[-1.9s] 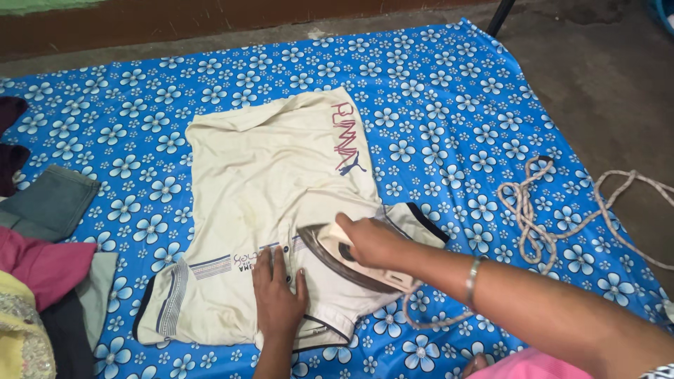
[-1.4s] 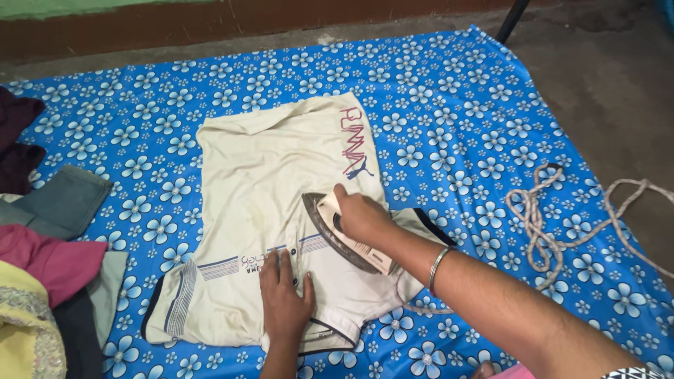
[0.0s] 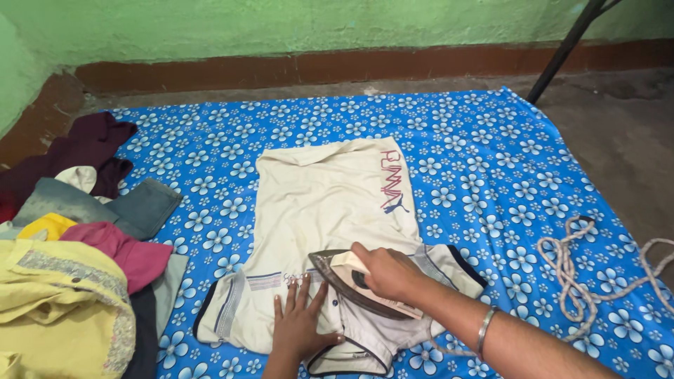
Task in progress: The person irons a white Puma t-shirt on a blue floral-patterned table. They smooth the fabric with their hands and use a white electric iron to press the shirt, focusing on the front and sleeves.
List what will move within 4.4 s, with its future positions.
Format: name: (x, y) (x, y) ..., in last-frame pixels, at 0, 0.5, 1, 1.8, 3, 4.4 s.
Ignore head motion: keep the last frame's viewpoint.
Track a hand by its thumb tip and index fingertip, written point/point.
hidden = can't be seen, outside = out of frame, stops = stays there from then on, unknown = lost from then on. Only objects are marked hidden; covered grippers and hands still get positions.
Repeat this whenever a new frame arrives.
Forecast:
white electric iron: (360, 284) (342, 272) (339, 270) (318, 244) (311, 239) (323, 228)
left hand: (342, 342)/(320, 281) (327, 330)/(268, 286) (320, 346)/(263, 285) (312, 284)/(268, 274) (307, 279)/(266, 263) (306, 279)/(265, 263)
right hand: (371, 276)/(360, 252) (349, 253)/(342, 235) (346, 251)/(333, 229) (326, 229)/(317, 212) (314, 229)/(296, 214) (327, 215)/(307, 202)

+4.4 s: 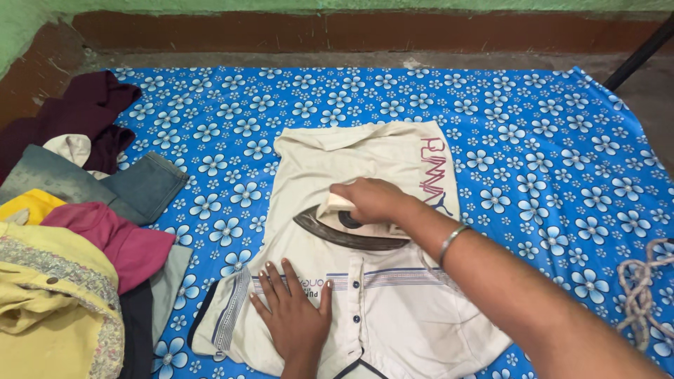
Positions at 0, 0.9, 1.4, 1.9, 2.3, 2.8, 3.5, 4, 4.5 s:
white electric iron: (350, 224) (363, 229) (346, 232) (341, 217) (363, 224) (341, 219) (408, 196) (390, 184) (374, 190)
left hand: (327, 284)/(281, 261) (326, 283)/(278, 260) (326, 282)/(278, 260) (326, 283)/(278, 260) (328, 282)/(280, 259) (328, 283)/(282, 259) (343, 251)/(309, 229) (367, 240)/(335, 207) (348, 222)/(329, 207)
right hand: (356, 210)/(333, 192) (369, 215)/(345, 195) (353, 219)/(329, 200) (348, 206)/(327, 191) (370, 212)/(345, 193) (347, 210)/(325, 187) (421, 183)/(410, 157) (402, 169)/(387, 146) (381, 176)/(365, 152)

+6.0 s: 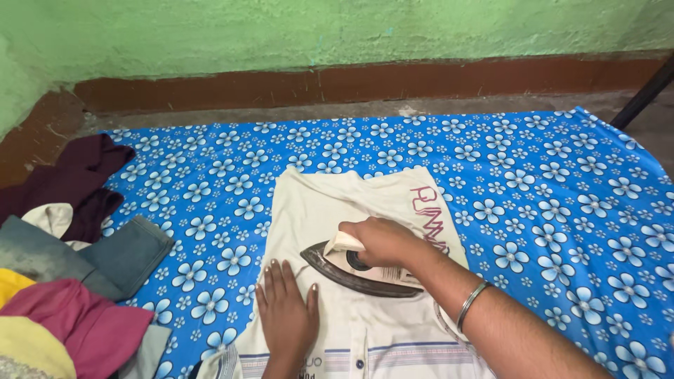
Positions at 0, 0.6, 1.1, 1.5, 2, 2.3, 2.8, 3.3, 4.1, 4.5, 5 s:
white electric iron: (358, 268) (331, 241) (325, 241) (333, 261) (341, 254) (360, 287) (354, 273) (365, 290) (374, 291) (368, 288) (358, 310)
left hand: (314, 284)/(282, 260) (306, 289)/(275, 266) (305, 288)/(273, 266) (302, 290)/(273, 268) (300, 292)/(273, 270) (301, 294)/(277, 269) (306, 294)/(289, 271) (311, 292)/(288, 265) (308, 292)/(286, 265) (307, 292)/(284, 266) (304, 308)/(278, 275)
right hand: (361, 255)/(346, 237) (335, 225)/(322, 204) (333, 221)/(320, 202) (339, 245)/(320, 219) (350, 237)/(334, 212) (364, 270)/(347, 242) (364, 255)/(350, 225) (371, 275)/(356, 244) (383, 276)/(365, 252) (375, 273)/(356, 253) (363, 297)/(344, 278)

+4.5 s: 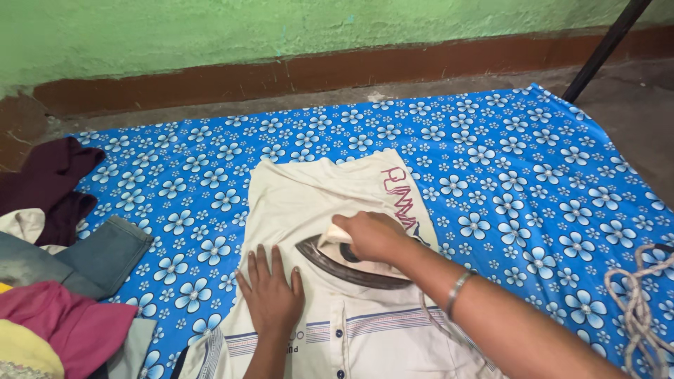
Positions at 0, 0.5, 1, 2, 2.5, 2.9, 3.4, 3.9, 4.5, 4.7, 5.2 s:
white electric iron: (351, 260) (343, 281) (317, 255) (316, 268) (335, 249) (322, 267) (328, 248) (351, 259) (348, 263) (354, 258) (333, 262)
left hand: (295, 270)/(271, 247) (293, 284)/(267, 255) (298, 301)/(257, 261) (292, 303)/(252, 258) (294, 303)/(259, 259) (291, 298)/(255, 261) (283, 293)/(258, 267) stops
right hand: (357, 246)/(339, 229) (347, 268)/(328, 253) (323, 241)/(301, 227) (319, 256)/(300, 243) (338, 237)/(325, 226) (324, 258)/(308, 243) (332, 235)/(316, 223) (355, 247)/(334, 232) (352, 254)/(334, 239) (356, 246)/(339, 233) (336, 254)/(320, 239)

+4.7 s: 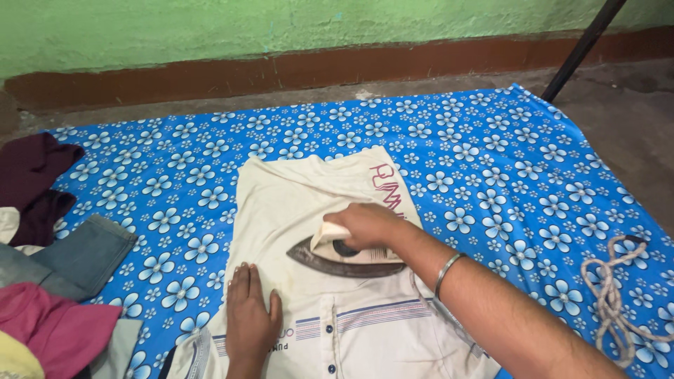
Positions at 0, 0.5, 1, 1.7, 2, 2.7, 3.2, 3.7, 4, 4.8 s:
white electric iron: (345, 255) (324, 259) (321, 246) (320, 249) (314, 261) (315, 262) (315, 261) (311, 266) (307, 258) (301, 256)
left hand: (273, 291)/(250, 265) (273, 291)/(250, 265) (271, 291)/(247, 265) (270, 291)/(244, 265) (270, 291)/(244, 265) (270, 289)/(243, 263) (234, 251)/(231, 242) (217, 242)/(217, 236) (267, 279)/(238, 259) (274, 314)/(234, 298)
right hand: (348, 243)/(330, 230) (328, 251)/(311, 236) (325, 236)/(311, 225) (322, 237)/(306, 226) (317, 252)/(300, 239) (316, 254)/(301, 238) (318, 251)/(301, 232) (315, 256)/(298, 244) (308, 246)/(292, 228) (303, 242)/(285, 226)

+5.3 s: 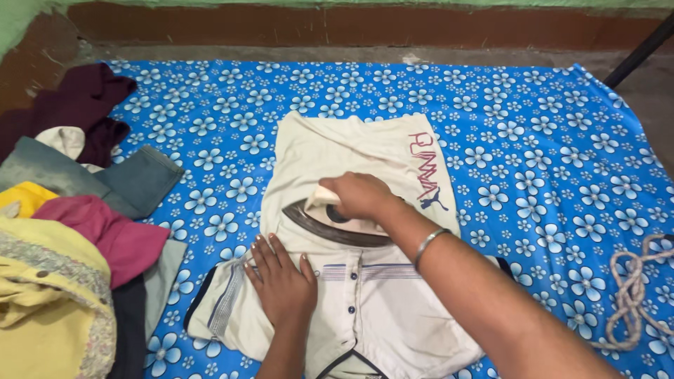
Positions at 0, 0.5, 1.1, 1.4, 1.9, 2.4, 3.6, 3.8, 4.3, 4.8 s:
white electric iron: (335, 221) (347, 237) (331, 219) (353, 230) (331, 214) (335, 209) (340, 229) (340, 216) (345, 227) (364, 178)
left hand: (303, 257)/(269, 237) (312, 254)/(278, 237) (312, 251)/(276, 224) (311, 249)/(275, 223) (308, 248)/(271, 222) stops
right hand: (339, 209)/(322, 190) (350, 226)/(336, 212) (334, 210)/(319, 191) (356, 218)/(338, 202) (332, 207)/(317, 188) (339, 198)/(323, 182) (343, 220)/(327, 205) (344, 205)/(327, 189) (349, 216)/(332, 198) (372, 165)/(364, 141)

